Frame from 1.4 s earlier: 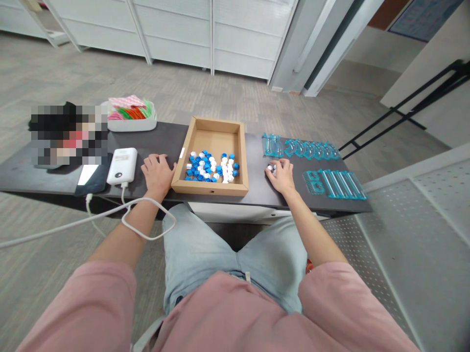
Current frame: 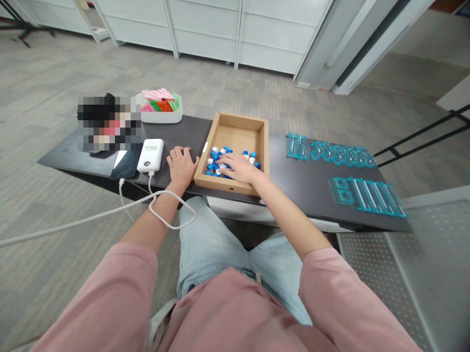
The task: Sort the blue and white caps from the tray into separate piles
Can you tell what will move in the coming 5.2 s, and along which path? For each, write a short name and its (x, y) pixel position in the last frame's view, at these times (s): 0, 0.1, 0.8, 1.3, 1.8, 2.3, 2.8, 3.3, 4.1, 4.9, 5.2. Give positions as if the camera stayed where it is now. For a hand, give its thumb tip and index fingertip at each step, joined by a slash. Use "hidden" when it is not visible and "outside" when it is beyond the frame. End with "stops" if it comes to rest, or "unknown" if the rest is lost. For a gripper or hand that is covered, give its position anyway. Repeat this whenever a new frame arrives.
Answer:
right hand: (219, 169)/(214, 165) (220, 168)/(217, 166) (228, 163)/(223, 162) (230, 154)/(228, 157) (235, 160)/(231, 163) (231, 171)/(228, 173) (231, 166)/(224, 167) (223, 149)/(223, 146) (238, 153)/(240, 155) (275, 144)/(268, 145) (287, 163)/(293, 150)

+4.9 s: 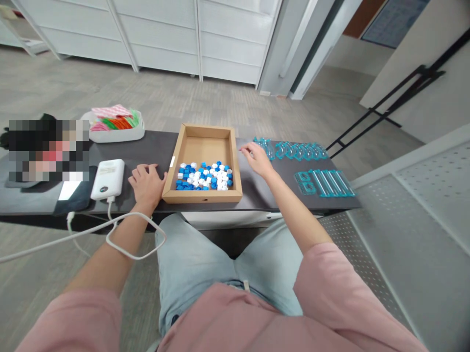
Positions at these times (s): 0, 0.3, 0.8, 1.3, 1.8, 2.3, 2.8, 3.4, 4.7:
slightly bent clear teal tube: (258, 145) (258, 145) (257, 156) (259, 166) (258, 168) (266, 161) (229, 146) (202, 142) (202, 142)
slightly bent clear teal tube: (268, 149) (268, 149) (266, 154) (270, 164) (272, 166) (235, 174) (192, 184) stops
right hand: (242, 149)/(237, 151) (258, 165)/(260, 153) (256, 169)/(256, 165) (256, 179)/(264, 169) (258, 178)/(262, 176) (271, 173)/(266, 175) (240, 158)/(241, 155) (224, 137)/(227, 127) (243, 176)/(238, 171)

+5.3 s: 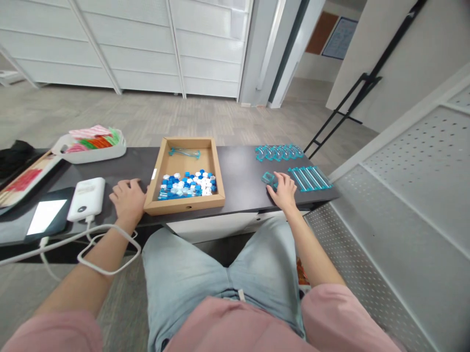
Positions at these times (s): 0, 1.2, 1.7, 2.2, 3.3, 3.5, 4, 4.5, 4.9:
teal square connector plates: (270, 180) (205, 149) stops
straight clear teal tube: (298, 179) (298, 179) (298, 179) (298, 179) (252, 177) (222, 169) (189, 183) hidden hidden
straight clear teal tube: (306, 178) (306, 178) (306, 178) (306, 178) (306, 178) (306, 178) (306, 178) (265, 175) (254, 166)
right hand: (269, 186)/(271, 174) (184, 163)/(186, 160) (216, 169)/(215, 165) (298, 183)/(304, 177) (258, 185)/(256, 184) (228, 174)/(225, 172) (228, 170)/(226, 164) (266, 180)/(264, 179) (252, 170)/(252, 170)

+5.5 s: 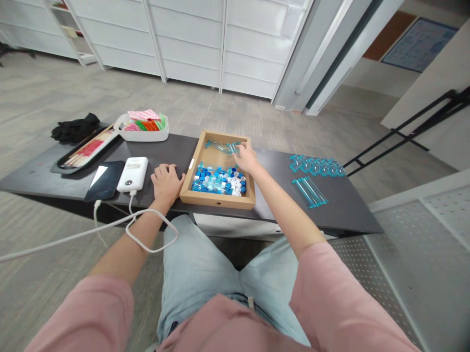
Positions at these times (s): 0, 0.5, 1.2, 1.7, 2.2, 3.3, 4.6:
straight clear teal tube: (305, 194) (303, 190) (283, 172) (217, 155) (213, 157) stops
straight clear teal tube: (315, 191) (315, 191) (315, 191) (315, 191) (302, 187) hidden hidden
curved clear teal tubes: (299, 164) (299, 164) (299, 164) (299, 164) (299, 164) (299, 164) (276, 180)
right hand: (234, 155)/(234, 149) (300, 195)/(306, 189) (285, 175)/(282, 177) (222, 155)/(218, 151) (301, 191)/(304, 184) (256, 178)/(256, 178) (281, 189)/(277, 186)

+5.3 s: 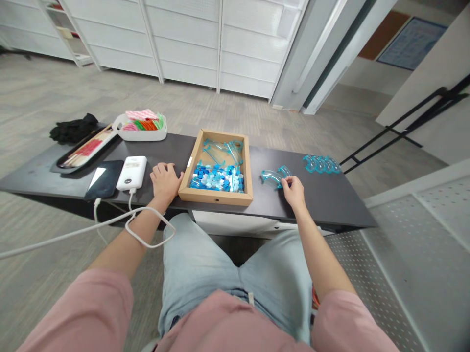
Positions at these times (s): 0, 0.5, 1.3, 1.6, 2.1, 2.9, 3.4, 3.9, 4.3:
curved clear teal tubes: (274, 177) (225, 147) (221, 152) (221, 152) (221, 152) (221, 152) hidden hidden hidden
curved clear teal tubes: (313, 164) (313, 164) (313, 164) (313, 163) (295, 171) (272, 158) (230, 155) (228, 153) (224, 150)
right hand: (282, 179)/(284, 182) (230, 156)/(231, 159) (290, 168)/(295, 159) (303, 172)/(311, 166) (291, 180)/(297, 181) (275, 167)/(280, 171) (236, 159)/(236, 155) (238, 157)/(234, 149) (234, 151)/(233, 144)

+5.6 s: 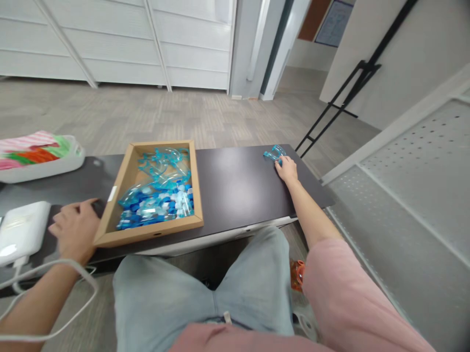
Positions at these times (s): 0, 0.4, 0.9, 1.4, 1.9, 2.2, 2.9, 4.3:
curved clear teal tubes: (275, 154) (253, 162) (177, 145) (166, 156) (164, 163) stops
right hand: (276, 163)/(275, 163) (256, 172)/(259, 177) (176, 150)/(184, 154) (161, 151)/(169, 155) (162, 164)/(165, 156) (223, 173)/(227, 170) (243, 186)/(243, 188) (196, 191)/(197, 183)

